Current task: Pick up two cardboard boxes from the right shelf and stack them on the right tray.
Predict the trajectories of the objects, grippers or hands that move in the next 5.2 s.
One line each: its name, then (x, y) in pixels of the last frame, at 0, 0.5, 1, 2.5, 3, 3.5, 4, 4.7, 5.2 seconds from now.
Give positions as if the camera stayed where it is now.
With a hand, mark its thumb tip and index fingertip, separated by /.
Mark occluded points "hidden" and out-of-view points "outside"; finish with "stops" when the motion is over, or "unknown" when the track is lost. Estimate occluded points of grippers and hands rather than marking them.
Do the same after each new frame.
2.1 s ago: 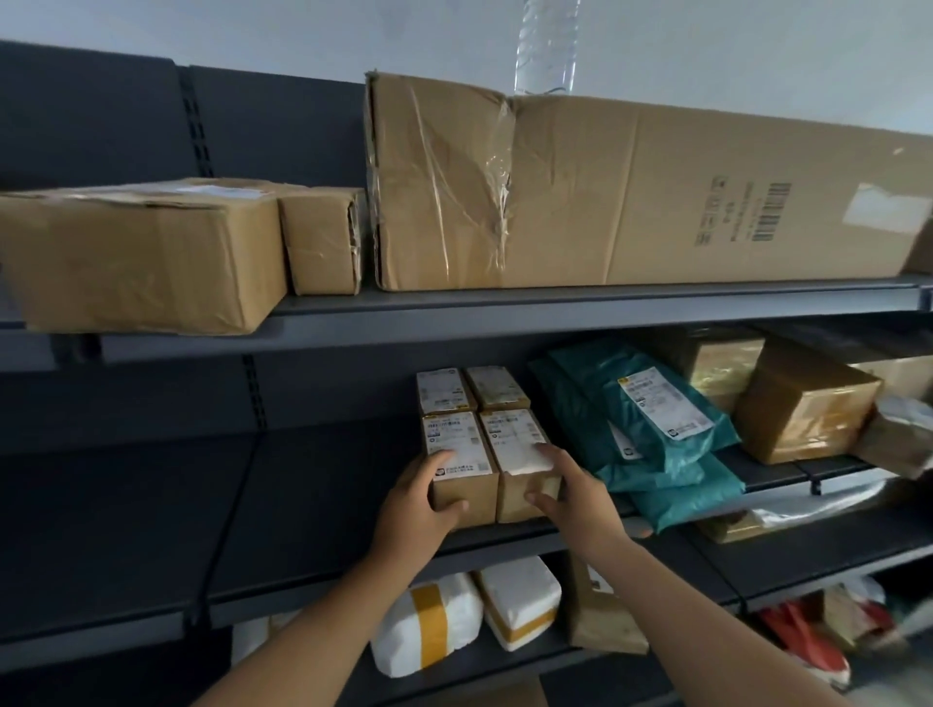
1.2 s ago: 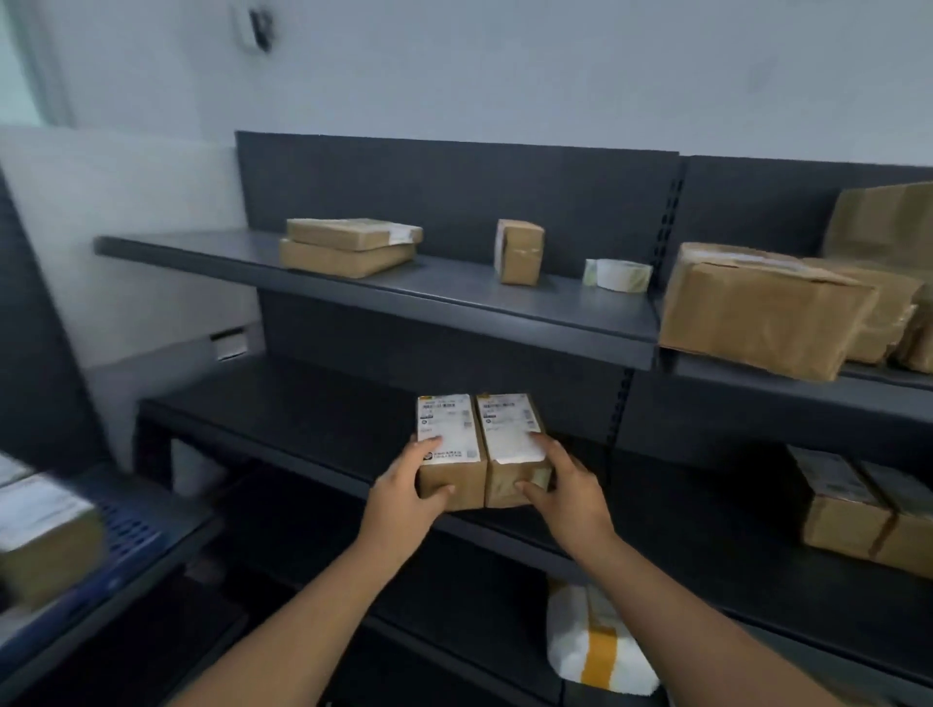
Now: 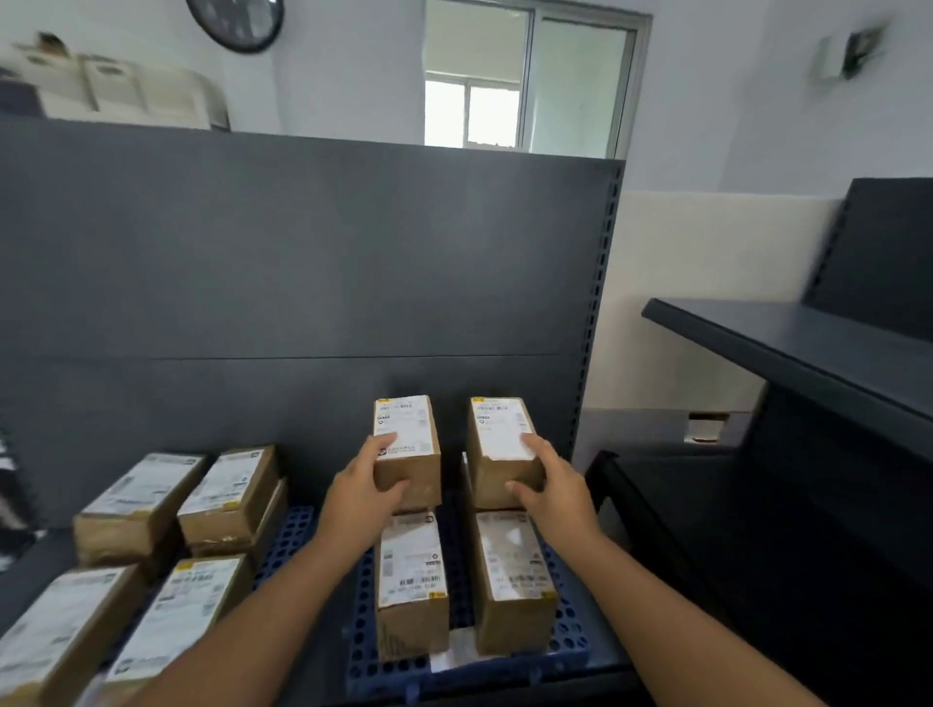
small labeled cardboard box: (503, 449) (489, 454) (494, 450) hidden hidden hidden hidden (480, 427) (480, 427)
small labeled cardboard box: hidden hidden hidden hidden hidden hidden hidden outside (573, 599)

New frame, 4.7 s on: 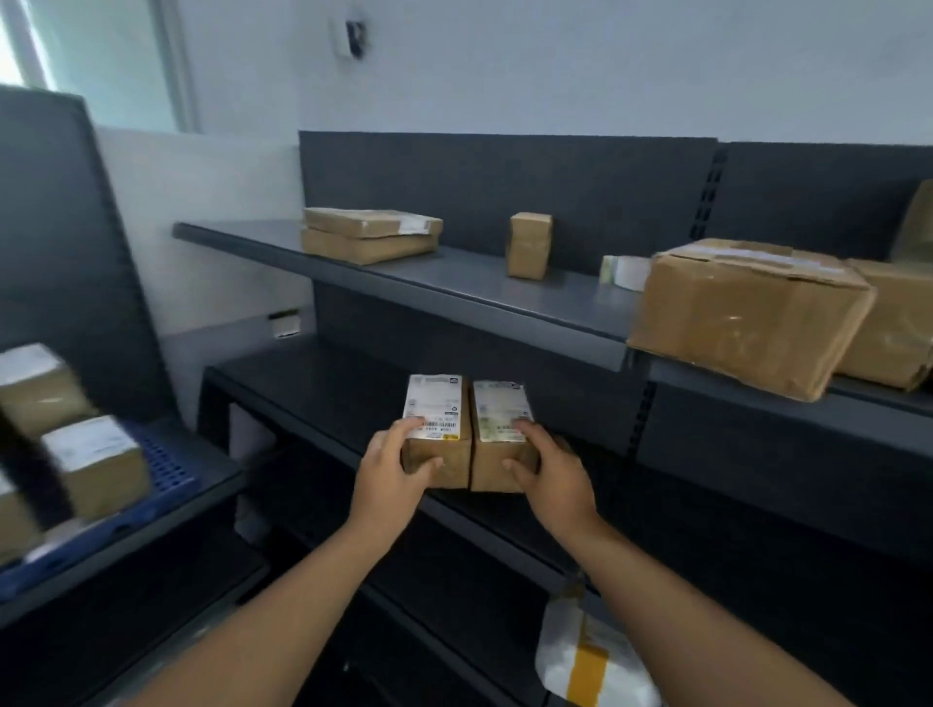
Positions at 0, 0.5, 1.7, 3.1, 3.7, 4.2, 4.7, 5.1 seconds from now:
small labeled cardboard box: (38, 389) (38, 389) (38, 389) (38, 389) (38, 389) (38, 389) (20, 378) (12, 374)
small labeled cardboard box: (436, 429) (84, 407) outside outside stops
small cardboard box with yellowish label: (501, 433) (202, 389) (47, 409) (39, 419) (31, 412) stops
small labeled cardboard box: (12, 518) (12, 518) (12, 518) outside stops
small labeled cardboard box: (96, 465) (96, 465) (96, 465) (80, 493) stops
left hand: (438, 463)/(425, 422) (84, 437)/(53, 402) outside outside outside outside outside outside
right hand: (507, 462)/(513, 419) (215, 413)/(216, 374) (73, 423)/(74, 377) (108, 455)/(88, 410) (123, 450)/(92, 403) (85, 427)/(52, 377) (97, 416)/(72, 385) (99, 419)/(64, 392)

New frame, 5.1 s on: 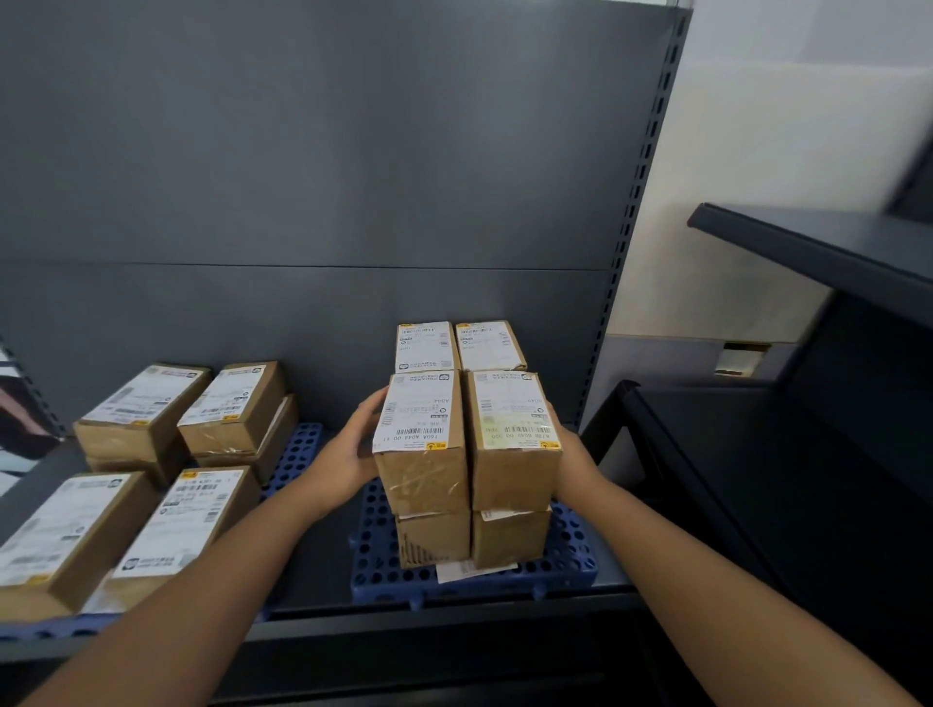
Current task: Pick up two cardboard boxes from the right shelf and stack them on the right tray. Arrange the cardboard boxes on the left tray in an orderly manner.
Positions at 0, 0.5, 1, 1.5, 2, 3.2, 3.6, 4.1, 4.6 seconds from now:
flat labeled cardboard box: (66, 542) (66, 542) (66, 542) (66, 542) (66, 542) (111, 538) (97, 540) stops
flat labeled cardboard box: (185, 529) (185, 529) (185, 529) (185, 529) (185, 529) (203, 536) (197, 538) (197, 538) (173, 540)
taped labeled cardboard box: (143, 410) (143, 410) (143, 410) (143, 410) (143, 410) (143, 410) (135, 413) (122, 414) (122, 414)
taped labeled cardboard box: (232, 408) (232, 408) (232, 408) (232, 408) (232, 408) (232, 408) (208, 411) (188, 413) (188, 413)
taped brown cardboard box: (143, 466) (143, 466) (143, 466) (143, 466) (143, 466) (115, 466) stops
taped brown cardboard box: (264, 449) (264, 449) (264, 449) (264, 449) (264, 449) (239, 459) (208, 462) (190, 464) (190, 464)
left hand: (411, 459)/(397, 387) (407, 457)/(390, 391) (343, 507)/(346, 445) outside/(0, 537) outside (73, 525)/(80, 425) (101, 514)/(88, 424) (65, 526)/(65, 438) (29, 612)/(34, 528)
right hand: (545, 447)/(532, 407) (537, 435)/(524, 400) (566, 479)/(566, 424) (412, 560)/(402, 494) (235, 558)/(246, 493) (258, 486)/(268, 420) (216, 482)/(227, 421) (246, 493)/(259, 429) (135, 622)/(173, 523)

